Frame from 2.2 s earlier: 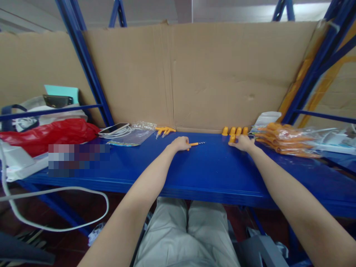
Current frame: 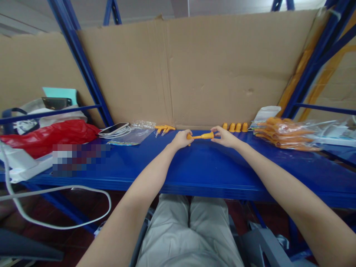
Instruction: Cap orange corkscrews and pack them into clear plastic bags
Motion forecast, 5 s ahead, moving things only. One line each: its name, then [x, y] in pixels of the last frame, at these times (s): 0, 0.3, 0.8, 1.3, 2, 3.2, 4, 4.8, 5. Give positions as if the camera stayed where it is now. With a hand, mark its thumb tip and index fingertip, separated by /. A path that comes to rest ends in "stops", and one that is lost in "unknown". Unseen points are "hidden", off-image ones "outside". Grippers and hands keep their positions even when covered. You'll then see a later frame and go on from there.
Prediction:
right hand: [211, 139]/[208, 131] [209, 134]/[210, 134] [208, 137]/[210, 134] [209, 131]/[211, 138] [210, 130]/[211, 139] [208, 136]/[210, 137] [209, 131]/[211, 138] [208, 134]/[209, 137] [208, 138]/[208, 134]

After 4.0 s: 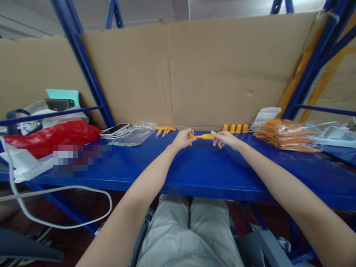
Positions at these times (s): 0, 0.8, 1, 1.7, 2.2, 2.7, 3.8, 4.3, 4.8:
orange T-handle corkscrew: [196, 137] [196, 137] [196, 137] [196, 138] [198, 135] [209, 136] stops
orange corkscrew cap: [207, 136] [207, 137] [207, 136] [207, 137] [210, 134] [216, 140] stops
orange T-handle corkscrew: [170, 130] [170, 130] [170, 130] [170, 130] [170, 130] [170, 130] [189, 139] stops
left hand: [195, 139]/[194, 135] [195, 140]/[194, 136] [195, 140]/[194, 135] [196, 140]/[195, 136] [196, 141]/[197, 128] [175, 138]/[168, 133] [187, 141]/[189, 135] [186, 142]/[187, 138] [187, 142]/[188, 138]
right hand: [209, 132]/[211, 139] [208, 135]/[209, 138] [208, 139]/[208, 135] [208, 133]/[211, 141] [210, 131]/[212, 135] [211, 144]/[211, 137] [215, 146]/[212, 141] [228, 129]/[226, 130] [227, 127]/[224, 121]

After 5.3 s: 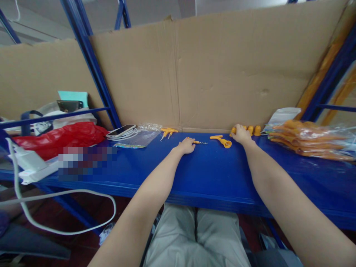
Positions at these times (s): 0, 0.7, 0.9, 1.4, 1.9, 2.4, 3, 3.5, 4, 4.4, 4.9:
orange corkscrew cap: [234, 131] [233, 131] [228, 129] [209, 136] [206, 137] [208, 137] [211, 139] stops
right hand: [232, 132]/[233, 128] [230, 135]/[231, 132] [228, 132]/[226, 127] [214, 138]/[208, 136] [207, 140]/[203, 138] [212, 140]/[206, 133] [215, 142]/[211, 135] [217, 141]/[212, 136] [215, 135]/[213, 137] [211, 138]/[213, 140] [211, 141]/[212, 138]

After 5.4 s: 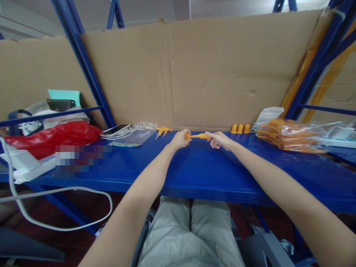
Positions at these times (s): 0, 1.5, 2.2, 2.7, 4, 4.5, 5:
orange T-handle corkscrew: [192, 136] [196, 139] [200, 138] [195, 138] [196, 139] [196, 134] [202, 137]
orange corkscrew cap: [204, 136] [208, 138] [209, 139] [208, 137] [208, 139] [208, 137] [211, 142]
left hand: [190, 141]/[190, 135] [196, 144]/[196, 139] [198, 144]/[199, 138] [194, 143]/[194, 138] [194, 142]/[194, 138] [192, 141]/[195, 129] [203, 145]/[206, 138]
right hand: [204, 131]/[207, 140] [206, 137]/[206, 138] [209, 141]/[207, 140] [207, 140]/[208, 139] [205, 143]/[205, 141] [205, 139]/[205, 139] [219, 135]/[217, 136]

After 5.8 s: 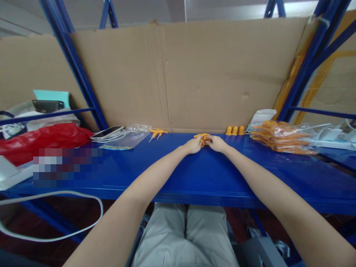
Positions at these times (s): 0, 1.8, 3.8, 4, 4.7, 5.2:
orange T-handle corkscrew: [162, 132] [162, 132] [174, 137] [174, 136] [177, 138] [188, 149]

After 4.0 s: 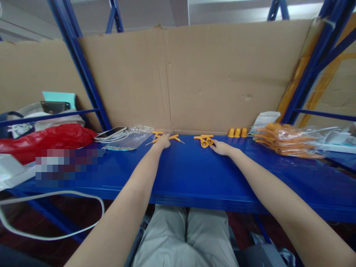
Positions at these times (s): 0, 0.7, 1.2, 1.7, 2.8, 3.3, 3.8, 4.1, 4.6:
orange T-handle corkscrew: [176, 138] [178, 140] [189, 151] [187, 146] stops
orange corkscrew cap: [231, 133] [231, 133] [231, 133] [230, 133] [229, 134] [227, 135] [225, 135] stops
left hand: [167, 141]/[169, 135] [173, 143]/[178, 136] [185, 154]/[183, 149] [183, 150]/[181, 147] stops
right hand: [208, 145]/[209, 142] [207, 145]/[209, 142] [208, 146]/[208, 142] [228, 130]/[226, 123] [231, 135]/[229, 132] [228, 137]/[227, 136] [224, 137]/[225, 135] [224, 133]/[226, 133] [220, 138]/[223, 137]

